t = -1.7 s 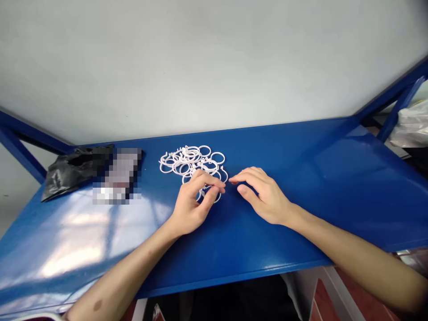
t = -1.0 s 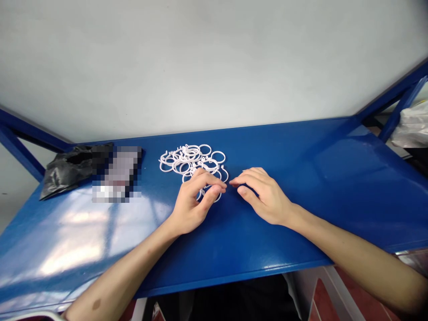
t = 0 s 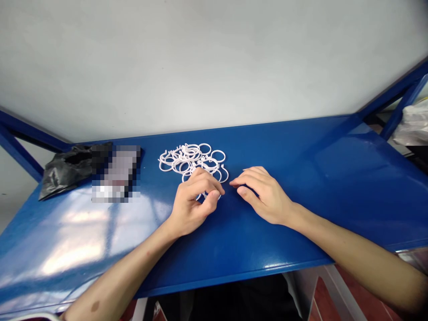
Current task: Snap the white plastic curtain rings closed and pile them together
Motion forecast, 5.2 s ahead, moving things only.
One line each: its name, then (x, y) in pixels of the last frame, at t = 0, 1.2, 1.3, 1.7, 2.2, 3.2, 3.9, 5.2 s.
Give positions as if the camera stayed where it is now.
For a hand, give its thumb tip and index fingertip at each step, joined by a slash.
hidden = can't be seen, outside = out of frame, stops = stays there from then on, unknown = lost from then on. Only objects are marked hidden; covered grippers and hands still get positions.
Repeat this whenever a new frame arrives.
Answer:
white plastic curtain ring: (213, 193) (213, 193) (213, 193) (213, 193) (213, 193) (223, 194) (222, 196) (227, 181)
left hand: (221, 189)/(215, 204) (217, 192)/(217, 208) (215, 183)/(219, 192) (217, 185)/(214, 171) (207, 181)/(211, 170) (215, 186)/(225, 181) (209, 175)/(216, 172) (221, 184)/(227, 179)
right hand: (237, 190)/(232, 187) (233, 191)/(231, 188) (231, 191)/(231, 189) (229, 194)/(228, 190) (229, 196)/(226, 193) (229, 197)/(225, 190) (227, 205)/(227, 202) (233, 198)/(232, 195)

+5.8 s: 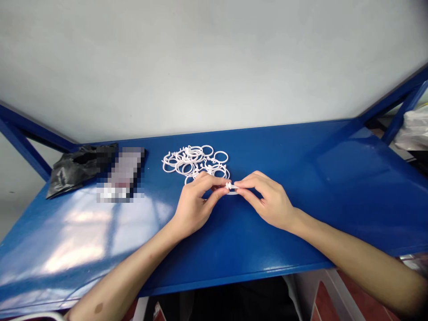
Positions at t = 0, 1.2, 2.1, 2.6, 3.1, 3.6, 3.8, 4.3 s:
white plastic curtain ring: (231, 189) (266, 168) stops
white plastic curtain ring: hidden (208, 191) (231, 190) (232, 193) (265, 171) stops
white plastic curtain ring: hidden hidden hidden hidden (220, 180) (237, 191) (237, 189) (232, 198)
left hand: (227, 189)/(230, 185) (212, 179)/(218, 180) (226, 187)/(226, 187) (227, 190)/(227, 191) (219, 184)/(217, 180) (228, 197)/(235, 198) (229, 191)/(227, 185) (225, 190)/(227, 197)
right hand: (238, 191)/(236, 189) (264, 159)/(262, 152) (239, 191)/(232, 187) (240, 193)/(233, 190) (266, 162)/(264, 153) (237, 187)/(232, 180) (239, 186)/(240, 182) (237, 195)/(236, 201)

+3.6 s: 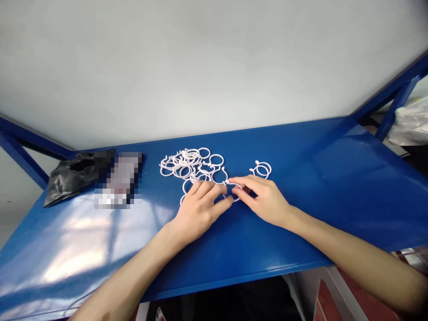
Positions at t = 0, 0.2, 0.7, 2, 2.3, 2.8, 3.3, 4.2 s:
white plastic curtain ring: (233, 192) (233, 190) (229, 199) (251, 169) stops
white plastic curtain ring: hidden hidden hidden (216, 196) (223, 201) (227, 193) (228, 200) (259, 161)
white plastic curtain ring: (219, 177) (219, 177) (219, 177) (219, 177) (219, 177) (219, 177) (219, 177) (228, 184)
left hand: (225, 198)/(232, 199) (226, 192)/(223, 186) (222, 191)/(225, 198) (215, 185)/(216, 187) (221, 188)/(221, 192) (228, 194)/(226, 193) (230, 199)/(230, 201) (226, 193)/(229, 193)
right hand: (234, 188)/(229, 181) (236, 187)/(237, 183) (233, 196)/(233, 202) (229, 198)/(227, 189) (227, 202)/(229, 197) (233, 195)/(230, 196) (235, 201)/(229, 206) (238, 182)/(236, 179)

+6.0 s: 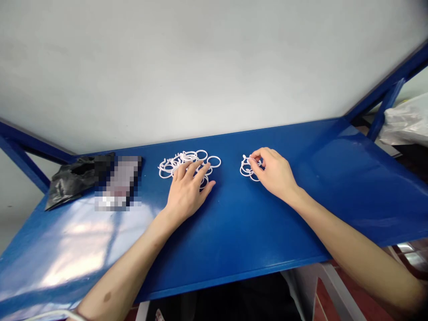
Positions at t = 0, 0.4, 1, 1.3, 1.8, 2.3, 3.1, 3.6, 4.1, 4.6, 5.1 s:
white plastic curtain ring: (214, 161) (214, 161) (232, 177) (230, 183) (229, 195) (226, 194) (247, 167) (239, 161) stops
white plastic curtain ring: (205, 170) (205, 170) (205, 170) (205, 170) (205, 170) (205, 170) (205, 170) (212, 171) (227, 183) (223, 196) (229, 187)
left hand: (212, 181)/(211, 166) (214, 183)/(212, 170) (223, 196)/(230, 183) (221, 197)/(226, 188) (220, 192)/(223, 190) (219, 189)/(222, 190) (199, 177)/(203, 170) (208, 182)/(212, 180) (217, 192)/(223, 186) (218, 191)/(221, 192) (220, 191)/(221, 184)
right hand: (251, 160)/(252, 160) (251, 160)/(252, 157) (231, 187)/(226, 173) (227, 194)/(225, 171) (224, 207)/(224, 189) (232, 191)/(228, 192) (250, 161)/(244, 158) (241, 171)/(237, 166) (236, 183)/(229, 175) (230, 197)/(223, 196) (232, 185)/(226, 186)

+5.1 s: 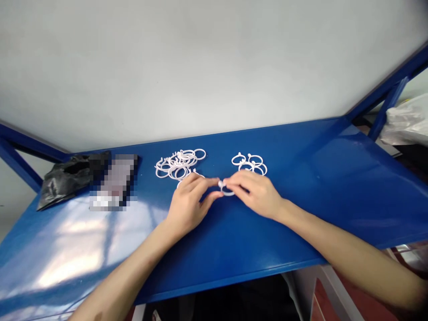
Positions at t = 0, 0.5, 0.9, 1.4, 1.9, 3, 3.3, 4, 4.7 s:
white plastic curtain ring: (227, 187) (255, 160) (254, 160) (252, 159) (252, 159) (252, 159) (252, 159) (252, 159) hidden
white plastic curtain ring: hidden (199, 183) (205, 182) (220, 193) (222, 187) (229, 179) (227, 183) (222, 198) (266, 163)
white plastic curtain ring: hidden (198, 187) (204, 186) (220, 198) (221, 192) (207, 187) (207, 188) stops
left hand: (218, 191)/(219, 184) (197, 181)/(199, 174) (204, 180)/(204, 174) (218, 194)/(217, 184) (217, 190)/(218, 180) (207, 184)/(214, 178) (208, 186)/(214, 176) (215, 190)/(218, 196) (206, 182)/(205, 185)
right hand: (231, 186)/(224, 186) (253, 154)/(251, 153) (244, 164)/(240, 161) (228, 195)/(221, 187) (229, 189)/(224, 183) (232, 186)/(223, 179) (233, 184)/(222, 179) (228, 202)/(218, 200) (263, 160)/(263, 157)

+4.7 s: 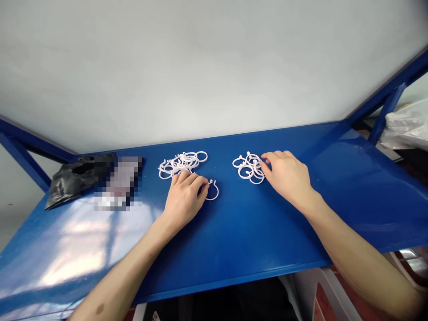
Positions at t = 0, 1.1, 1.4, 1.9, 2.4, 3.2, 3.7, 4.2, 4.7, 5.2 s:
white plastic curtain ring: (211, 191) (223, 203) (246, 173) (258, 166) hidden hidden hidden hidden hidden hidden
white plastic curtain ring: hidden hidden hidden hidden (194, 188) (216, 194) (224, 178) (230, 174) (221, 197) (222, 205)
white plastic curtain ring: hidden hidden hidden hidden hidden (214, 202) (224, 194) (213, 191) (217, 190) (217, 190)
left hand: (206, 183)/(206, 186) (215, 195)/(221, 199) (206, 184)/(210, 176) (202, 185)/(204, 177) (197, 188)/(200, 185) (210, 182)/(210, 184) (219, 195)/(216, 198) (207, 185)/(207, 181) (214, 189)/(217, 189) (216, 196)/(218, 204)
right hand: (263, 162)/(263, 160) (229, 204)/(224, 208) (249, 169)/(245, 167) (258, 160)/(256, 157) (238, 183)/(233, 178) (223, 199)/(218, 187) (232, 185)/(224, 176) (238, 178)/(230, 168) (229, 197)/(222, 194) (228, 207)/(220, 207)

